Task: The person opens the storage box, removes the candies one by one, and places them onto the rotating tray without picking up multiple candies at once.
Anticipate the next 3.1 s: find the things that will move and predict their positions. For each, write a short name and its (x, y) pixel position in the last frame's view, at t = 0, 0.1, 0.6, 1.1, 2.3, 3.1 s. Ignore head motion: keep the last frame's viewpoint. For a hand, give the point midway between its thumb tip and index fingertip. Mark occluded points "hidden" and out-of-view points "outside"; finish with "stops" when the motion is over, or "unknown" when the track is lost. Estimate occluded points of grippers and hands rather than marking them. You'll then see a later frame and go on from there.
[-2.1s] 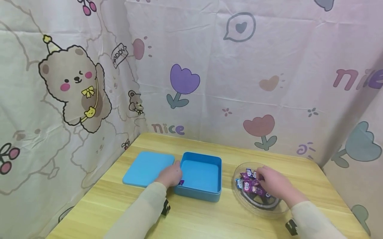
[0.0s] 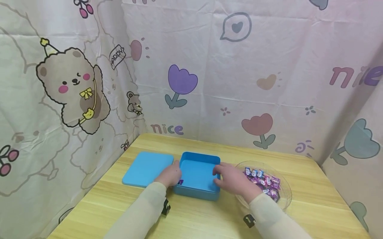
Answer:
purple wrapped candy: (181, 182) (181, 182) (181, 182) (181, 182) (185, 177) (211, 175)
right hand: (210, 179) (205, 180) (185, 180) (176, 182) (181, 183) (209, 178)

